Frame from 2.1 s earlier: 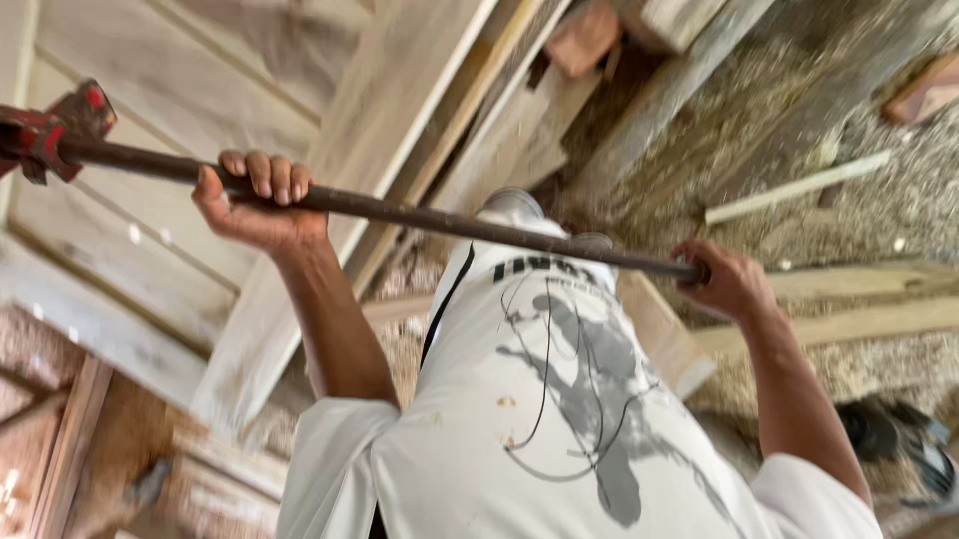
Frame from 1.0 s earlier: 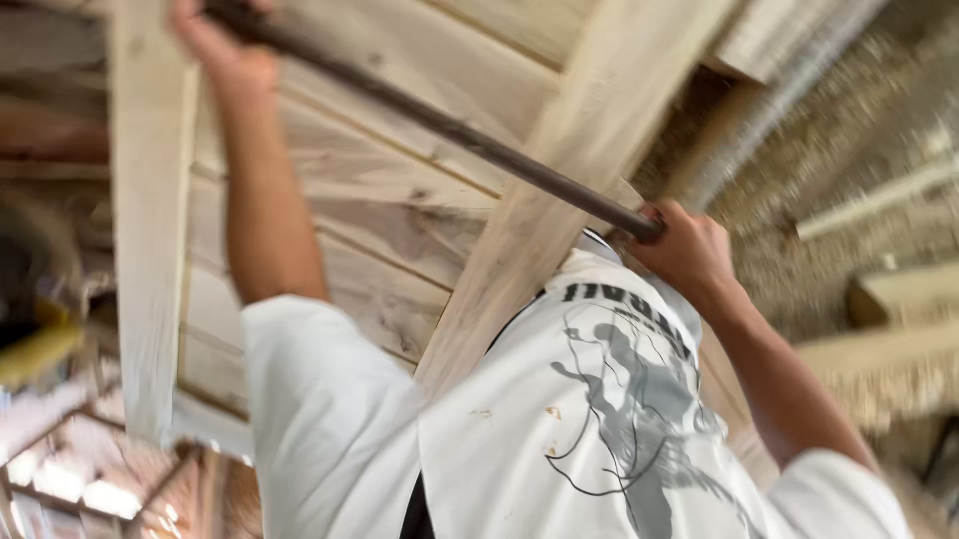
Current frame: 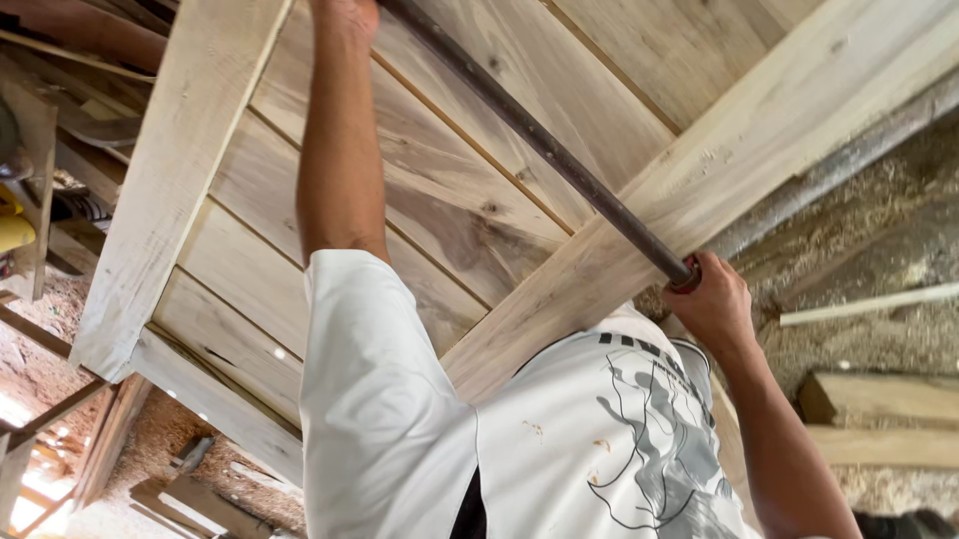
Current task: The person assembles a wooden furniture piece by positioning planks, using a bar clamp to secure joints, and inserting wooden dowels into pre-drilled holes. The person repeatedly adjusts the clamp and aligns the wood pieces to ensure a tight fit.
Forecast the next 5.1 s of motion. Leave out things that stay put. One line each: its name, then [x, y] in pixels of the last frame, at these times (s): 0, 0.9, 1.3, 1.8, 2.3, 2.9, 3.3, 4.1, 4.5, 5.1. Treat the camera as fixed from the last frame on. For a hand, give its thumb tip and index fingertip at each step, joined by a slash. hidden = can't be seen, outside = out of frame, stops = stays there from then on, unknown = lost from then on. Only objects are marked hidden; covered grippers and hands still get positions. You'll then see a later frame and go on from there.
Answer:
pipe clamp with red jaws: [427, 33] [441, 64] [440, 85] [428, 96] [413, 66] [425, 72] [420, 78] [417, 85] [440, 88] [444, 74]
right hand: [671, 288]/[688, 269] [671, 329]/[682, 283] [727, 320]/[707, 310] [685, 329]/[683, 328] [708, 327]/[696, 341] [708, 328]/[690, 343] [712, 334]/[694, 351] [683, 354]/[677, 355] [692, 342]/[693, 337] [684, 329]/[683, 320]

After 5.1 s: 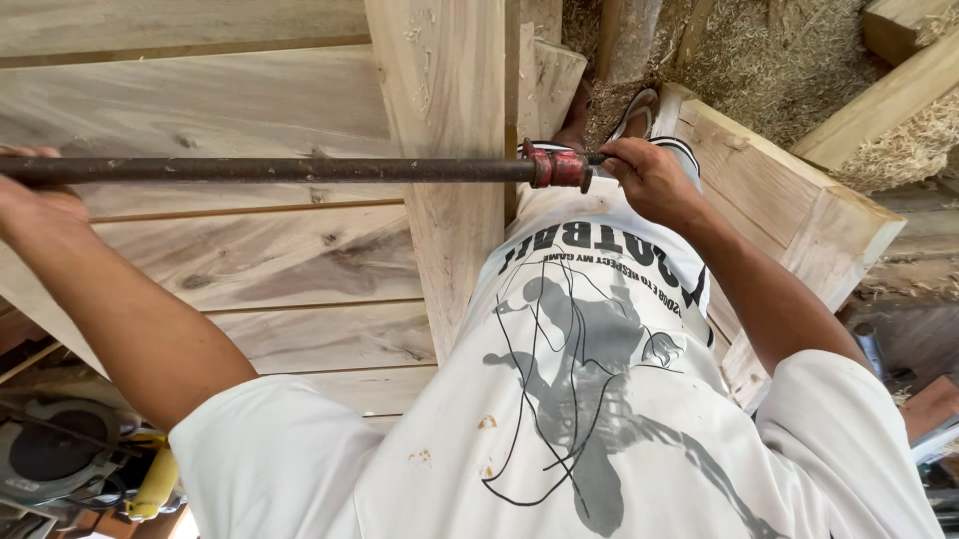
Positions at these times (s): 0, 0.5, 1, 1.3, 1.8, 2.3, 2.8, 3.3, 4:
pipe clamp with red jaws: [180, 169] [218, 155] [254, 155] [256, 153] [251, 155] [249, 156] [226, 150] [237, 112] [200, 30]
right hand: [608, 167]/[603, 157] [586, 160]/[584, 154] [552, 153]/[552, 164] [554, 147]/[556, 160] [554, 143]/[550, 163] [560, 147]/[554, 160] [574, 138]/[567, 158] [608, 82]/[614, 74] [309, 75]/[304, 58]

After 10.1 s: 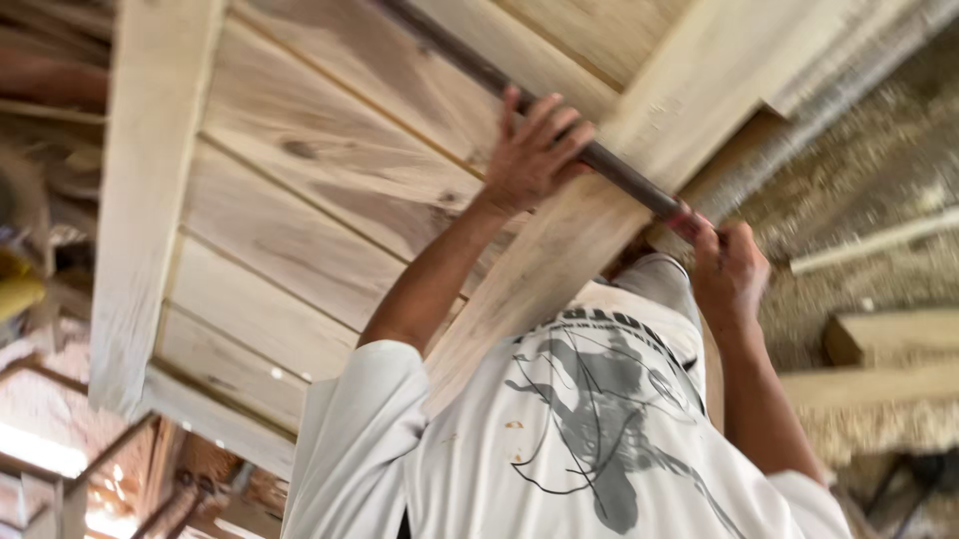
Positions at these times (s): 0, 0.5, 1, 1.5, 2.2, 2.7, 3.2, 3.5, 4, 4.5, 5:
pipe clamp with red jaws: [457, 54] [486, 69] [469, 64] [521, 109] [547, 145] [547, 145] [547, 145] hidden hidden hidden hidden
left hand: [595, 166]/[588, 128] [572, 176]/[565, 138] [583, 165]/[573, 127] [595, 133]/[590, 94] [585, 380]/[594, 378] [602, 383]/[607, 377] [596, 411]/[599, 405] [579, 453]/[559, 451] [591, 475]/[593, 462] outside outside
right hand: [710, 230]/[716, 245] [719, 272]/[716, 260] [717, 248]/[710, 246] [747, 212]/[739, 220] [764, 305]/[764, 311] [689, 257]/[694, 258] [569, 346]/[573, 342] [483, 443]/[481, 437] [465, 465]/[463, 450] [477, 463]/[477, 447] [458, 447]/[462, 444]

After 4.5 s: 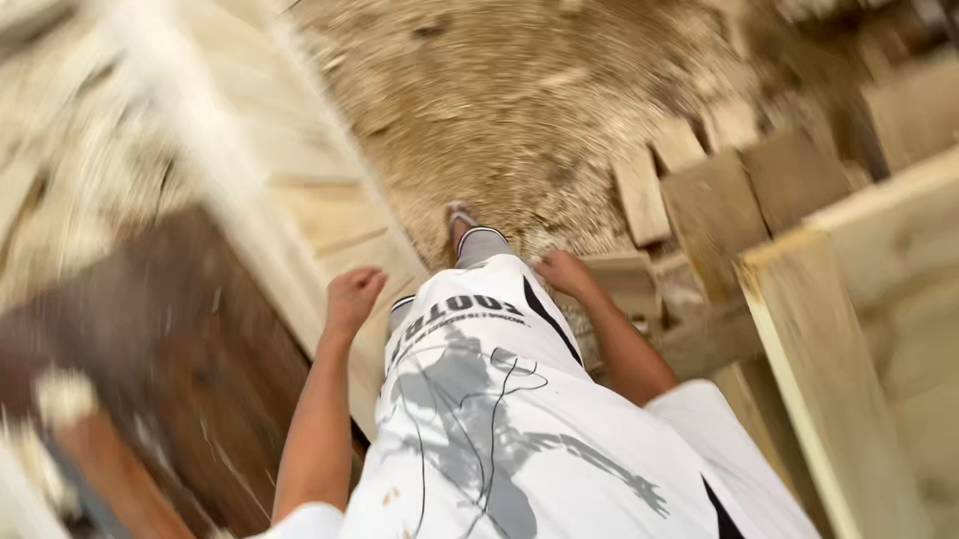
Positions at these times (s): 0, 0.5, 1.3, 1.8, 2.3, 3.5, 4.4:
left hand: [385, 271]/[379, 266] [373, 173]/[368, 193] outside outside outside outside [844, 168]/[829, 171]
right hand: [528, 265]/[542, 272] [576, 269]/[573, 270] [584, 95]/[574, 104] outside [617, 80]/[601, 83] [643, 344]/[628, 328] [659, 321]/[640, 303]

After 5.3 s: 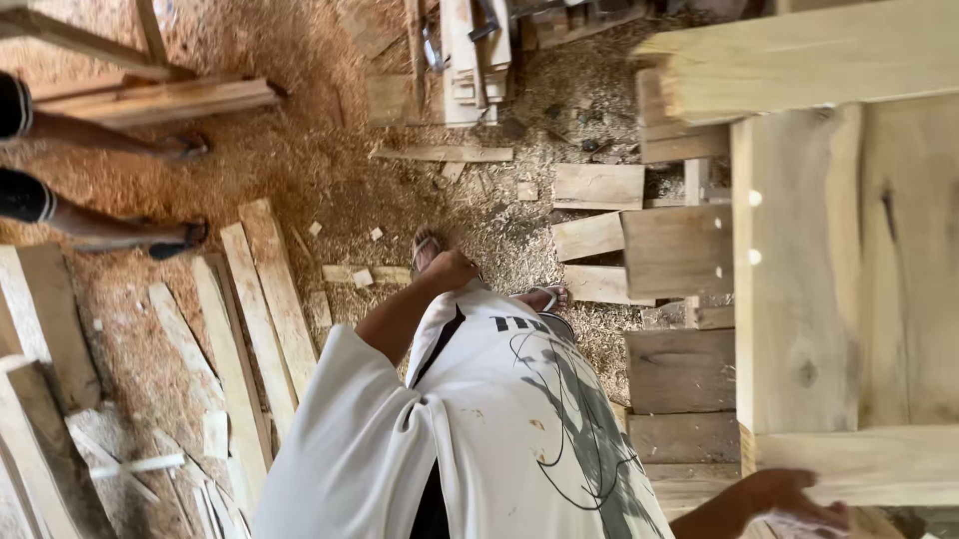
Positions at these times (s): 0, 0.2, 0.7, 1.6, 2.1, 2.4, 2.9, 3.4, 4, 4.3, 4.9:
left hand: [475, 269]/[473, 269] [444, 244]/[443, 249] [281, 259]/[275, 249] [262, 43]/[269, 61] outside outside outside outside outside outside outside
right hand: [835, 482]/[859, 498] [788, 332]/[810, 332] [478, 230]/[478, 242] outside outside unknown

